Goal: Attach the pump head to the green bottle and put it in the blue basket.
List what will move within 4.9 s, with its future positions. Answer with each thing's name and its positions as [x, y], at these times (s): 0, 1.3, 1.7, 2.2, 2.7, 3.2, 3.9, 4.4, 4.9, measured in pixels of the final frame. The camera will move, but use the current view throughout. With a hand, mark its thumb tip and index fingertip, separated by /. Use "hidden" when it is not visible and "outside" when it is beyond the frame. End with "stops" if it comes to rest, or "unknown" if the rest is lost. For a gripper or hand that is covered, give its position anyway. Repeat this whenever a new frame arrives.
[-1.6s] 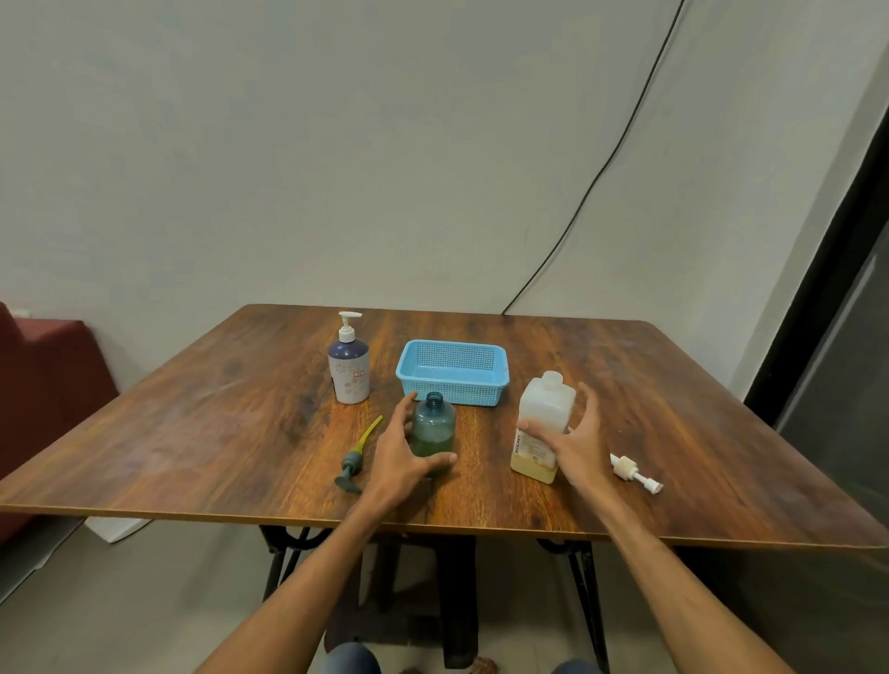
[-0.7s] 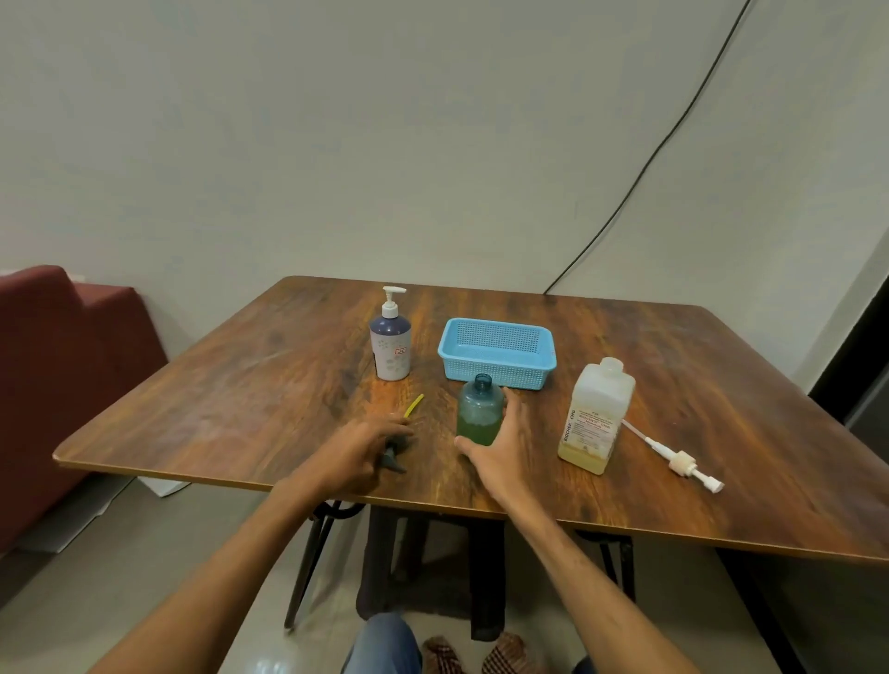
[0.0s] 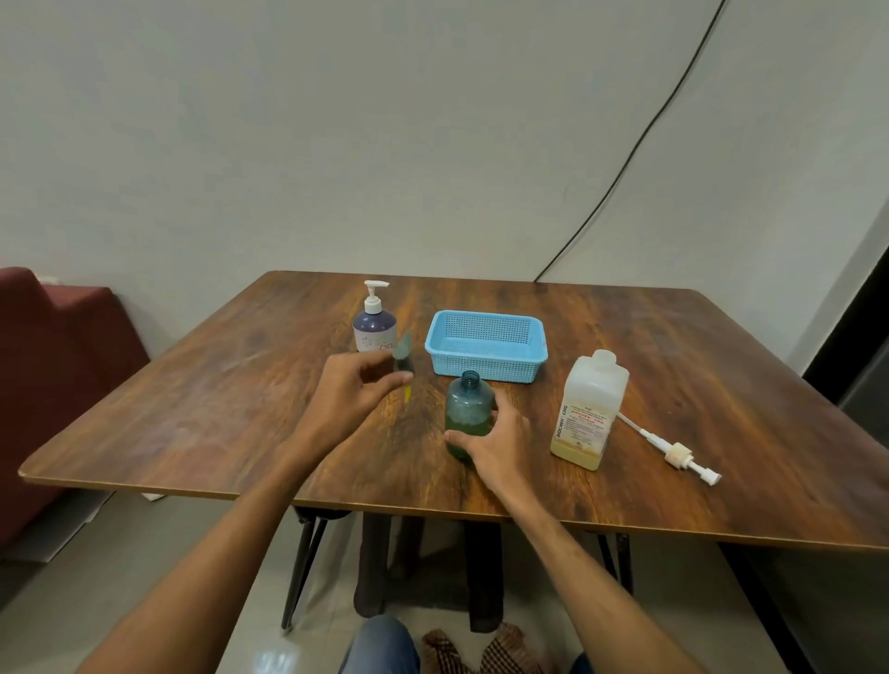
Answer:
green pump head: [403, 363] [470, 327] [471, 359] stops
left hand: [409, 376]/[411, 360] [484, 334]/[469, 320] [485, 372]/[474, 358] [487, 384]/[457, 350] [471, 383]/[470, 356] [484, 374]/[470, 359] [484, 376]/[472, 357] [494, 379]/[463, 358] [472, 381]/[477, 359]

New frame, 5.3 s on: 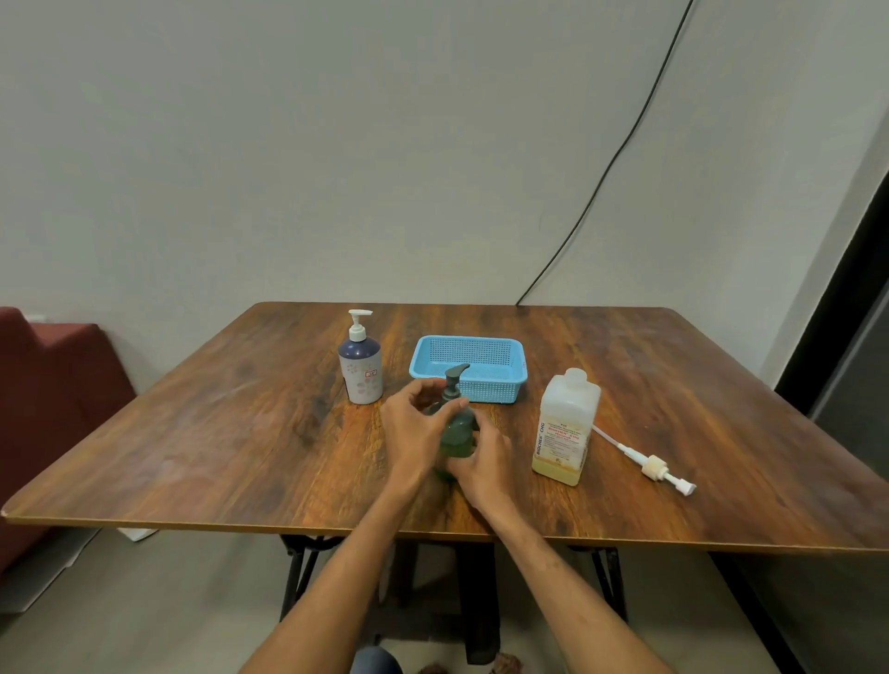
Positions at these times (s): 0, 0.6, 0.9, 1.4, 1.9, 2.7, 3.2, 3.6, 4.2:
green bottle: [456, 435] [458, 434] [451, 436] [457, 434] [449, 436] [451, 436] [446, 377] [437, 335] [433, 358]
green pump head: [453, 384] [450, 386] [451, 387] [450, 384] [449, 384] [449, 384] [449, 334] [441, 295] [436, 325]
left hand: [465, 399]/[448, 382] [472, 399]/[452, 379] [458, 404]/[455, 386] [470, 394]/[449, 376] [454, 398]/[453, 379] [460, 402]/[452, 383] [422, 355]/[411, 333] [410, 335]/[404, 318] [407, 351]/[406, 335]
right hand: [437, 452]/[460, 408] [434, 453]/[458, 409] [431, 458]/[457, 410] [435, 451]/[460, 410] [428, 457]/[459, 410] [431, 454]/[456, 407] [422, 390]/[456, 353] [420, 346]/[445, 319] [429, 371]/[443, 346]

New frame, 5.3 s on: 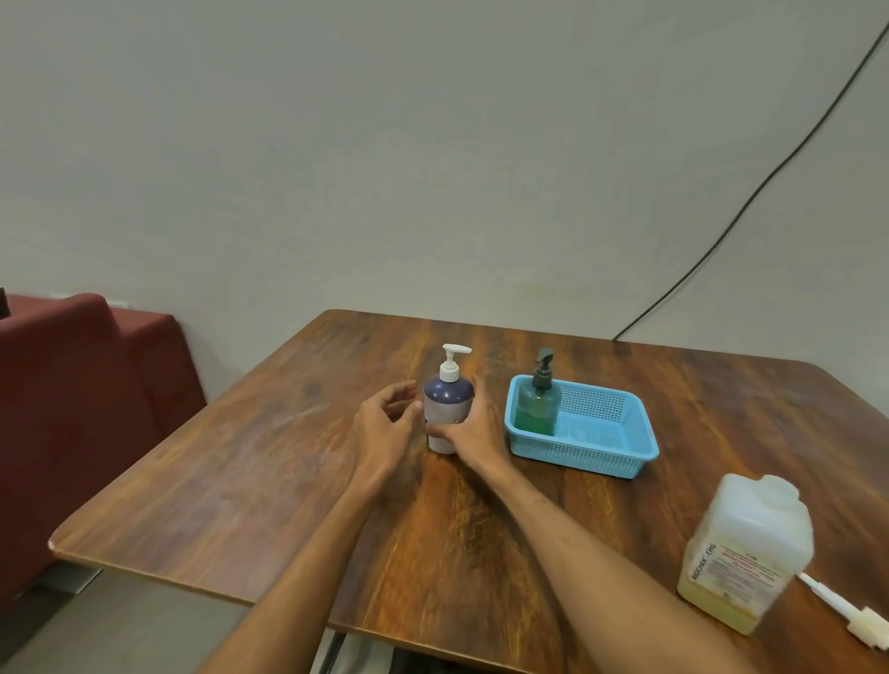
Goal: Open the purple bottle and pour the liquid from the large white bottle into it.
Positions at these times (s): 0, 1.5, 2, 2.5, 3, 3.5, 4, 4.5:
purple bottle: [447, 413] [578, 554] stops
small white pump head: [450, 366] [600, 489] stops
left hand: [416, 403]/[413, 381] [597, 504]/[597, 475] [620, 511]/[592, 477] [593, 507]/[593, 474] [601, 511]/[603, 471] [617, 517]/[607, 465] [624, 512]/[598, 463] [616, 513]/[590, 469]
right hand: [421, 427]/[465, 379] [553, 574]/[596, 498] [551, 570]/[596, 493] [549, 570]/[595, 498] [549, 568]/[596, 495] [548, 567]/[596, 494] [550, 566]/[599, 492] [549, 570]/[595, 501]

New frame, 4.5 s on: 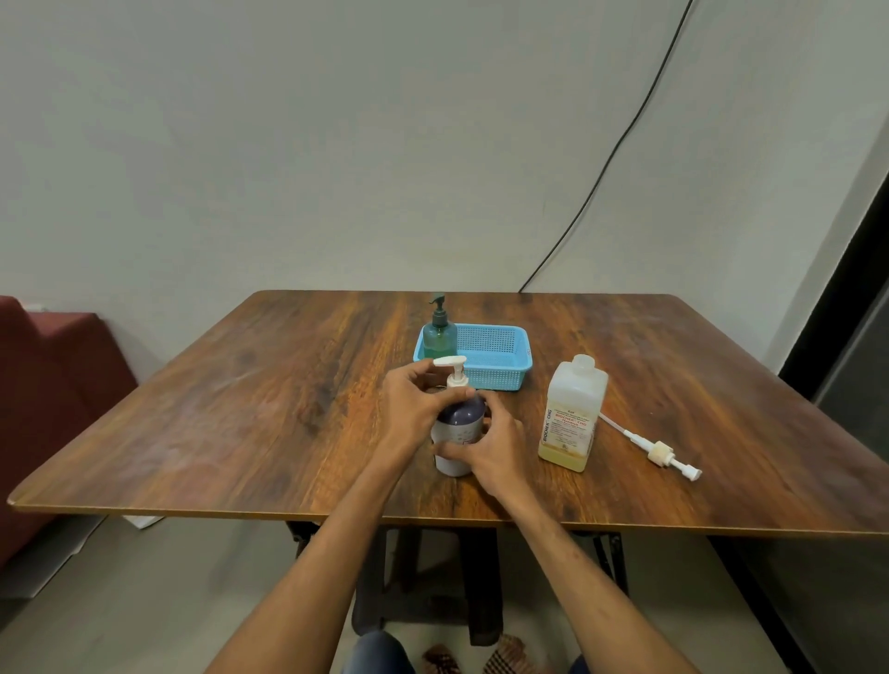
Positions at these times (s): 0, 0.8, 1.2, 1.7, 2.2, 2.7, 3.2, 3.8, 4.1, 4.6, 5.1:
purple bottle: [457, 434] [455, 430] [455, 431] [455, 431] [455, 430] [456, 431] [457, 431] [457, 427] [462, 420] [459, 391] [457, 387]
small white pump head: [457, 375] [437, 321] [378, 320] [361, 435] [365, 445] stops
large white bottle: [574, 414] [574, 414] [574, 414] [574, 414] [574, 414] [574, 414] [574, 414] [575, 414] [556, 409] [533, 374] [529, 367]
left hand: [472, 392]/[456, 367] [452, 334]/[439, 310] [394, 325]/[378, 311] [378, 433]/[370, 423] [378, 447]/[377, 438] [384, 453]/[369, 423] [474, 441]/[421, 380] [493, 434]/[442, 384] [495, 434]/[455, 384] [480, 418]/[455, 366] [474, 420]/[455, 360]
right hand: [433, 444]/[466, 393] [433, 447]/[466, 392] [432, 449]/[465, 393] [431, 447]/[467, 393] [433, 445]/[470, 391] [432, 459]/[477, 396] [501, 417]/[532, 379] [551, 427]/[607, 379] [538, 432]/[572, 377] [530, 408]/[541, 353] [549, 399]/[543, 343]

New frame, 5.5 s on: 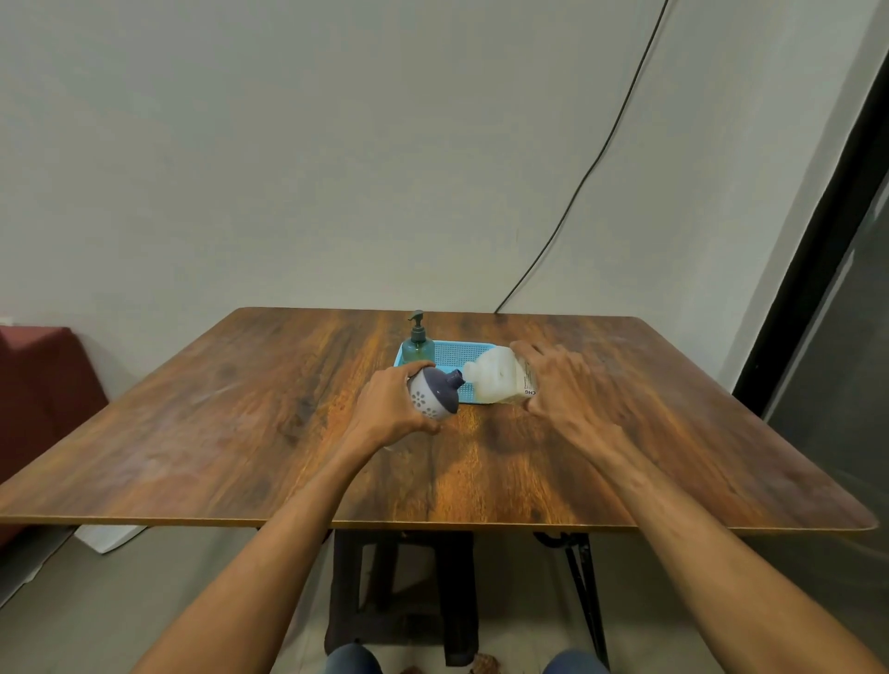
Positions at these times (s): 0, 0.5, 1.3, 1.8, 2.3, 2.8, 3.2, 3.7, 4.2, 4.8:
right hand: [529, 398]/[514, 347] [528, 389]/[510, 336] [528, 381]/[508, 334] [526, 389]/[508, 337] [521, 382]/[506, 334] stops

